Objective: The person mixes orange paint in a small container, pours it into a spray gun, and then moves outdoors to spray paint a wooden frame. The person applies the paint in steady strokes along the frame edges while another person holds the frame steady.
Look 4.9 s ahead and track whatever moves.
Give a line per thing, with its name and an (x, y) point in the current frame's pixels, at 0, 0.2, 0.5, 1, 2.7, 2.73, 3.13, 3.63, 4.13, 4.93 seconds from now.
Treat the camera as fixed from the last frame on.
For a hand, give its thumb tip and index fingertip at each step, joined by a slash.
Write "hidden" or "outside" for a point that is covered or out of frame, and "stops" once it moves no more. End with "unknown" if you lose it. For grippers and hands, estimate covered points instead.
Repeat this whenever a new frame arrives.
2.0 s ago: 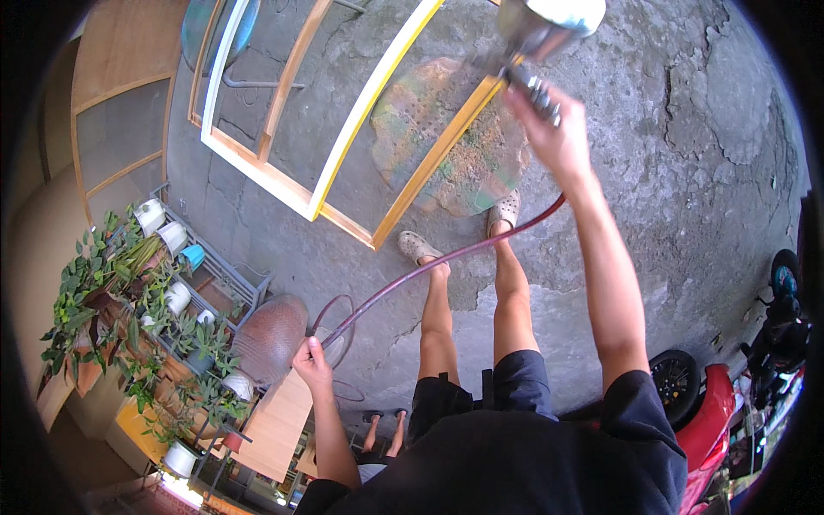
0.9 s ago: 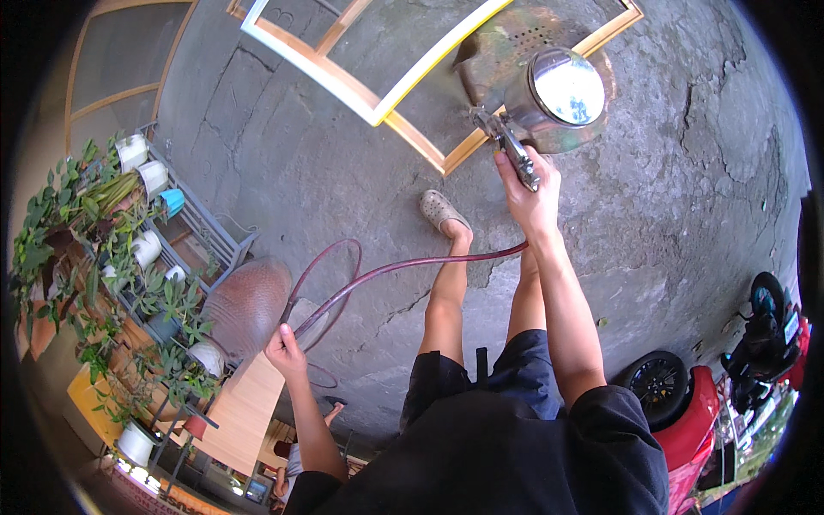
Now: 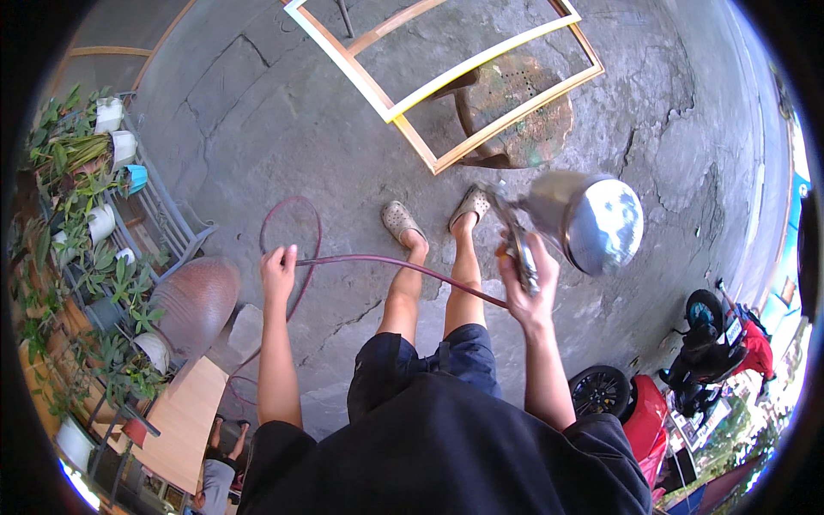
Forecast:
metal spray gun with paint cup: (551, 221) (598, 218) (629, 215) (644, 160) (548, 74) (541, 76) (458, 106) (481, 75) (459, 140) (586, 70)
red air hose: (394, 261) (422, 257) (436, 259) (479, 250) (439, 214) (434, 217) (381, 244) (381, 229) (357, 248) (488, 160)
left hand: (295, 249)/(287, 263) (324, 240)/(311, 250) (330, 236)/(316, 245) (346, 227)/(331, 244) (306, 248)/(296, 268) (302, 251)/(293, 271) (274, 264)/(269, 284) (277, 267)/(269, 286) (254, 265)/(252, 284) (342, 229)/(332, 252)
right hand: (501, 255)/(513, 232) (543, 248)/(549, 237) (575, 243)/(571, 234) (608, 189)/(606, 191) (531, 99)/(535, 113) (524, 104)/(529, 115) (441, 150)/(452, 146) (463, 113)/(473, 116) (433, 184)/(439, 178) (573, 73)/(570, 82)

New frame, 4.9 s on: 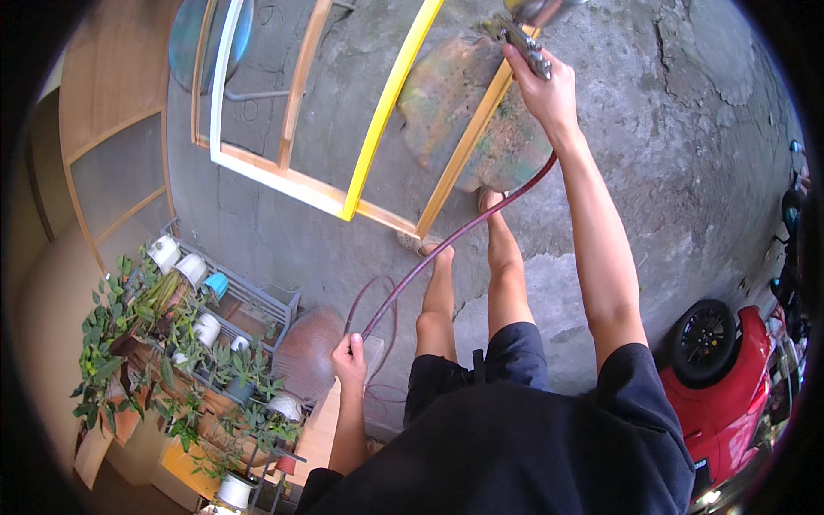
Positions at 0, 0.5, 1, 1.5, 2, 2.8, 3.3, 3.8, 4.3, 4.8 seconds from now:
metal spray gun with paint cup: (525, 28) (620, 12) (647, 87) (663, 127) (653, 200) (567, 225) (318, 199) (233, 73) (234, 101) (223, 104)
red air hose: (440, 247) (491, 162) (492, 237) (480, 254) (452, 281) (388, 308) (295, 306) (232, 277) (225, 258) (218, 246)
left hand: (355, 334)/(356, 350) (380, 317)/(385, 336) (375, 308)/(374, 309) (379, 307)/(376, 304) (370, 311)/(362, 307) (328, 317)/(327, 329) (268, 311)/(273, 321) (222, 302)/(226, 315) (202, 295)/(207, 309) (196, 287)/(199, 302)
right hand: (505, 50)/(516, 58) outside (604, 127)/(611, 119) (607, 164)/(610, 163) (581, 236)/(581, 223) (496, 258)/(502, 237) (310, 238)/(324, 218) (244, 115)/(267, 117) (237, 142)/(249, 138) (226, 143)/(236, 138)

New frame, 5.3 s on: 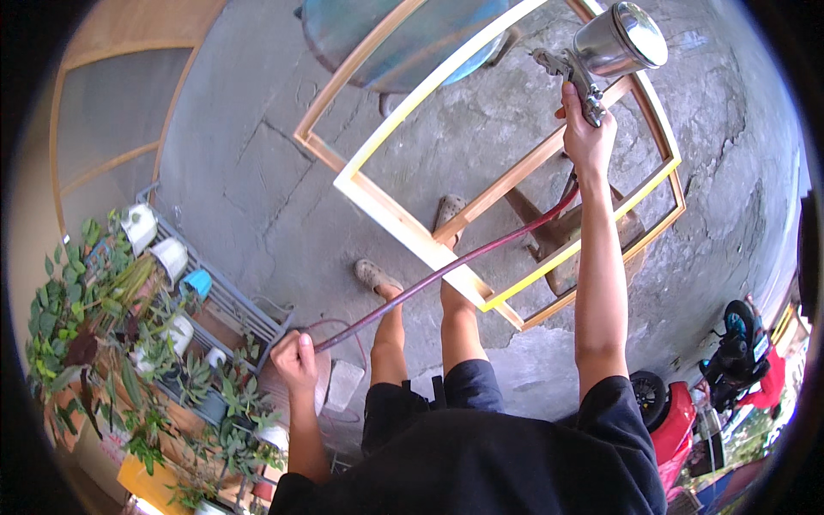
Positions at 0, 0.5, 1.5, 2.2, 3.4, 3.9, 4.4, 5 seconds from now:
metal spray gun with paint cup: (592, 59) (675, 38) (619, 71) (467, 177) (396, 230) (571, 74) (677, 73) (468, 325)
red air hose: (453, 265) (500, 186) (457, 251) (362, 343) (349, 367) (420, 283) (476, 200) (252, 270)
left hand: (304, 334)/(302, 351) (318, 317)/(318, 339) (288, 332)/(292, 352) (249, 373)/(255, 387) (244, 380)/(252, 395) (268, 351)/(273, 369) (282, 304)/(288, 326) (160, 201)/(159, 220)
right hand: (563, 84)/(562, 97) (639, 37)/(623, 53) (582, 89)/(575, 97) (438, 224)/(452, 232) (393, 278)/(402, 269) (536, 100)/(535, 118) (650, 53)/(641, 61) (394, 320)/(403, 305)

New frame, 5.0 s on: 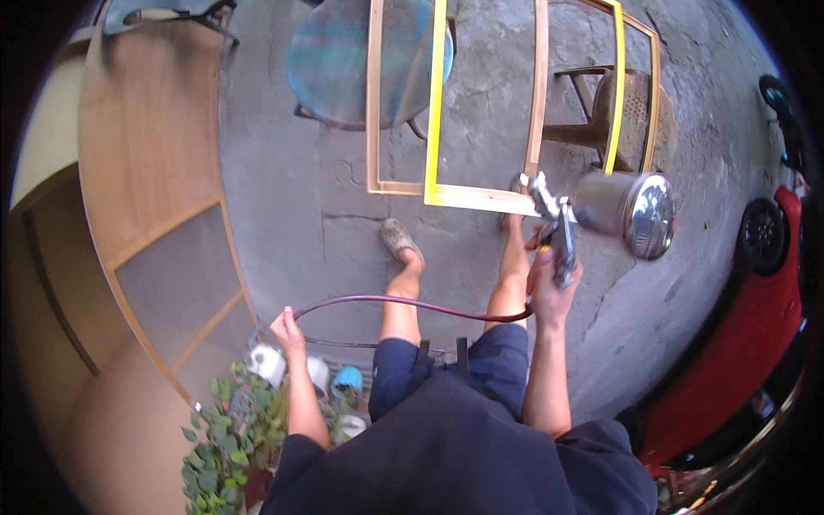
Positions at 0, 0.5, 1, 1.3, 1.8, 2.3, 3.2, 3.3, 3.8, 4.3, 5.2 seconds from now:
metal spray gun with paint cup: (587, 214) (554, 337) (545, 356) (576, 356) (458, 284) (493, 271) (611, 294) (592, 286) (610, 296) (541, 273) (435, 257)
red air hose: (404, 301) (410, 315) (416, 354) (427, 331) (338, 290) (371, 300) (485, 297) (471, 303) (480, 299) (410, 298) (339, 296)
left hand: (284, 310)/(290, 327) (289, 281)/(280, 295) (320, 325)/(308, 336) (322, 320)/(310, 332) (239, 281)/(242, 299) (268, 293)/(265, 311) (354, 311)/(347, 327) (349, 311)/(340, 326) (348, 314)/(337, 328) (288, 307)/(284, 324) (245, 307)/(248, 324)
right hand: (538, 245)/(536, 237) (520, 338)/(525, 327) (518, 358)/(513, 352) (558, 344)/(548, 336) (424, 287)/(424, 290) (459, 281)/(460, 282) (591, 286)/(580, 279) (569, 284)/(561, 280) (595, 282)/(584, 276) (517, 273)/(509, 273) (404, 273)/(412, 273)

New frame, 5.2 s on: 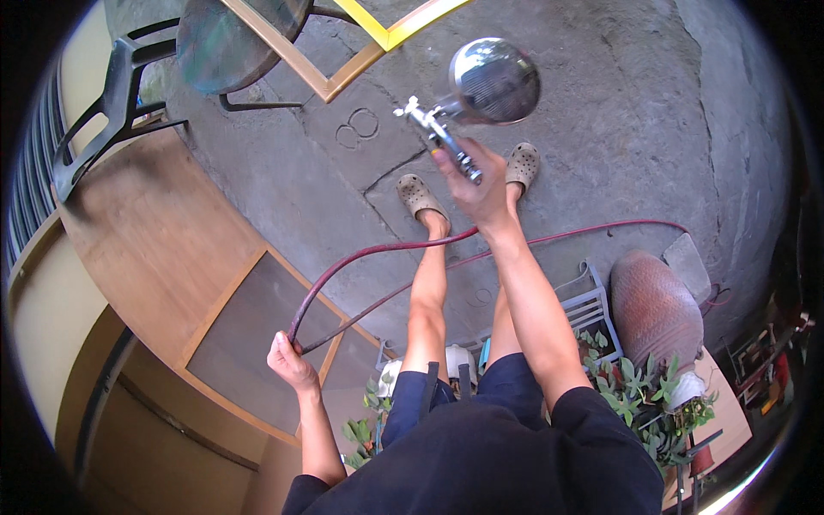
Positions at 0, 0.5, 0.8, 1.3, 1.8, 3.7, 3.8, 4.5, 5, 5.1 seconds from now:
metal spray gun with paint cup: (458, 106) (542, 45) (640, 14) (706, 16) (576, 60) outside outside hidden outside outside
red air hose: (371, 250) (413, 221) (502, 160) (568, 126) (407, 202) (552, 93) (547, 101) (525, 78) (419, 158) (400, 168)
left hand: (276, 333)/(295, 351) (300, 325)/(315, 347) (356, 299)/(366, 329) (403, 271)/(403, 302) (281, 301)/(296, 326) (334, 213)/(338, 256) (327, 217)/(331, 258) (323, 220)/(324, 257) (268, 249)/(278, 280) (262, 252)/(272, 281)
right hand: (433, 156)/(448, 153) (512, 81)/(518, 90) (611, 27)/(605, 40) (681, 18)/(671, 29) (536, 93)/(541, 105) (677, 0)/(677, 23) (671, 3)/(671, 27) outside/(680, 0) outside/(599, 33) (563, 6)/(579, 39)

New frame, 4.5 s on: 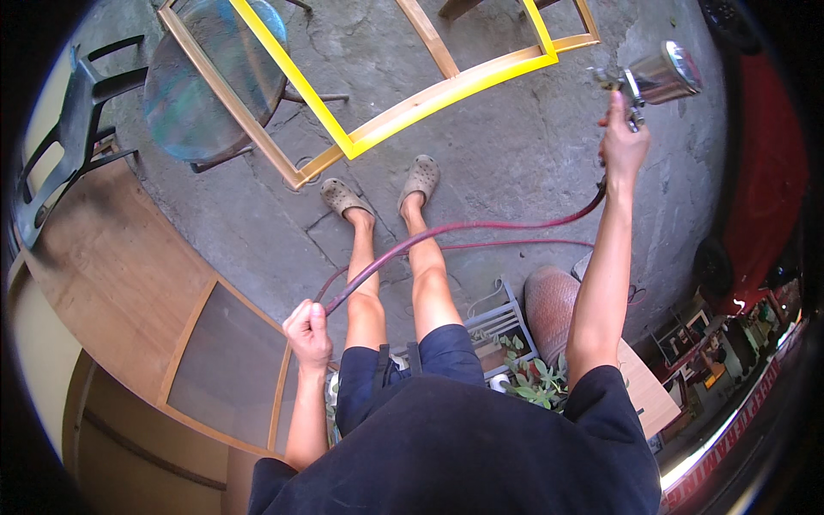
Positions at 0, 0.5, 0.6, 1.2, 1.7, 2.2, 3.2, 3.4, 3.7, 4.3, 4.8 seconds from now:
metal spray gun with paint cup: (641, 85) (542, 113) (520, 120) (368, 194) (493, 101) (624, 76) (426, 241) (476, 265) (640, 247) hidden hidden
red air hose: (451, 228) (381, 273) (369, 277) (322, 318) (368, 284) (457, 233) (332, 302) (342, 307) (343, 346) (347, 201) (349, 1)
left hand: (315, 304)/(315, 324) (268, 317)/(274, 336) (262, 319)/(269, 336) (227, 345)/(239, 361) (256, 337)/(262, 354) (311, 315)/(310, 337) (245, 326)/(247, 344) (264, 321)/(263, 319) (248, 326)/(248, 319) (210, 329)/(209, 318) (213, 282)/(207, 261)
right hand: (612, 94)/(604, 120) (511, 149)/(514, 170) (490, 160)/(497, 178) (357, 245)/(371, 241) (467, 143)/(481, 155) (600, 88)/(595, 113) (405, 278)/(414, 261) (430, 305)/(439, 281) (516, 311)/(526, 272) outside outside

